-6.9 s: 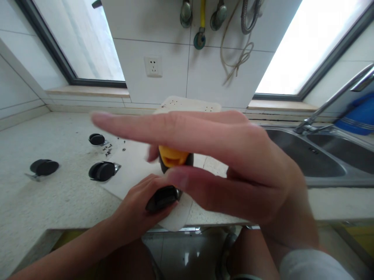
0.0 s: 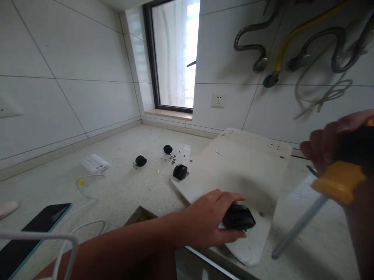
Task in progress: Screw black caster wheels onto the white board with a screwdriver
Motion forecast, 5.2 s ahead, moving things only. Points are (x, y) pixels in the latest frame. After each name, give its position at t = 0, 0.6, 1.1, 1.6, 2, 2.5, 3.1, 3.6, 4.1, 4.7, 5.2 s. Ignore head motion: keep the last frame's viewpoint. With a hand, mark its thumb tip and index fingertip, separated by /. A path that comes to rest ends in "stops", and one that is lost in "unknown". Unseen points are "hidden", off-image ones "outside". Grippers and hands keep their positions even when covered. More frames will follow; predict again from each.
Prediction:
yellow and black screwdriver: (342, 180) (259, 156) (268, 156) (271, 157) (271, 157) (272, 156) (254, 138) (254, 140) (267, 140) outside hidden
black caster wheel: (238, 218) (255, 201) (255, 201) (255, 201) (255, 201) (255, 201) (255, 201) (255, 201) (255, 201) (271, 203) (259, 213)
small dark screw: hidden hidden hidden hidden hidden hidden (193, 144) (193, 142) (202, 148) (301, 232) hidden
left hand: (250, 248)/(246, 203) (173, 160)/(168, 157) (172, 163)/(172, 163) (172, 163)/(173, 163) (173, 162)/(169, 162) (174, 162)/(170, 159) (195, 147)/(190, 139) (193, 145)/(188, 136) (201, 149)/(196, 135) (235, 216)/(257, 199) (228, 221)/(244, 198)
right hand: (373, 126)/(333, 129) (263, 130)/(258, 142) (275, 128)/(269, 139) (280, 127)/(272, 139) (277, 128)/(271, 139) (285, 126)/(273, 137) (294, 131)/(287, 126) (292, 137)/(294, 127) (317, 126)/(306, 127) outside unknown

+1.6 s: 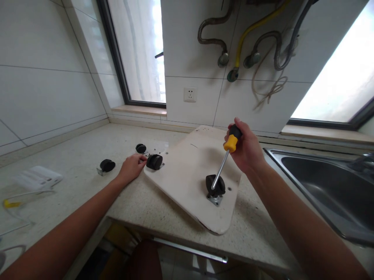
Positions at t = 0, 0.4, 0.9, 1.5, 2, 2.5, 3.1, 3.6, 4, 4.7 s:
yellow and black screwdriver: (231, 144) (230, 144) (230, 143) (213, 127) (211, 129) (222, 128) (308, 152) (296, 183) (252, 183) (251, 185)
black caster wheel: (215, 187) (215, 187) (215, 187) (215, 187) (215, 187) (215, 187) (227, 186) (220, 196) stops
small dark screw: hidden hidden hidden (158, 139) (153, 137) (163, 142) (246, 205) (284, 197) (237, 205) (239, 200)
left hand: (145, 163)/(147, 162) (147, 161)/(143, 161) (148, 161)/(144, 158) (159, 142)/(155, 134) (157, 140)/(151, 131) (165, 143)/(159, 129) (203, 203)/(220, 183) (199, 209)/(211, 184) (200, 213)/(216, 187) (201, 213)/(215, 185)
right hand: (234, 116)/(232, 127) (233, 117)/(231, 127) (237, 114)/(232, 125) (240, 118)/(238, 114) (239, 123)/(241, 114) (254, 111)/(249, 113) (350, 92)/(337, 111) unknown

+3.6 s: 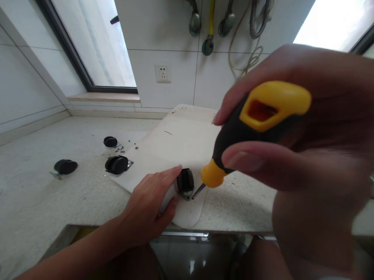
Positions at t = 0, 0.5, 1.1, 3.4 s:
yellow and black screwdriver: hidden (201, 164) hidden (177, 168)
black caster wheel: (185, 182) (183, 182) (182, 183) (172, 187)
left hand: (172, 197)/(182, 170) (172, 202)/(186, 172) (173, 202)/(186, 170) (173, 206)/(187, 184)

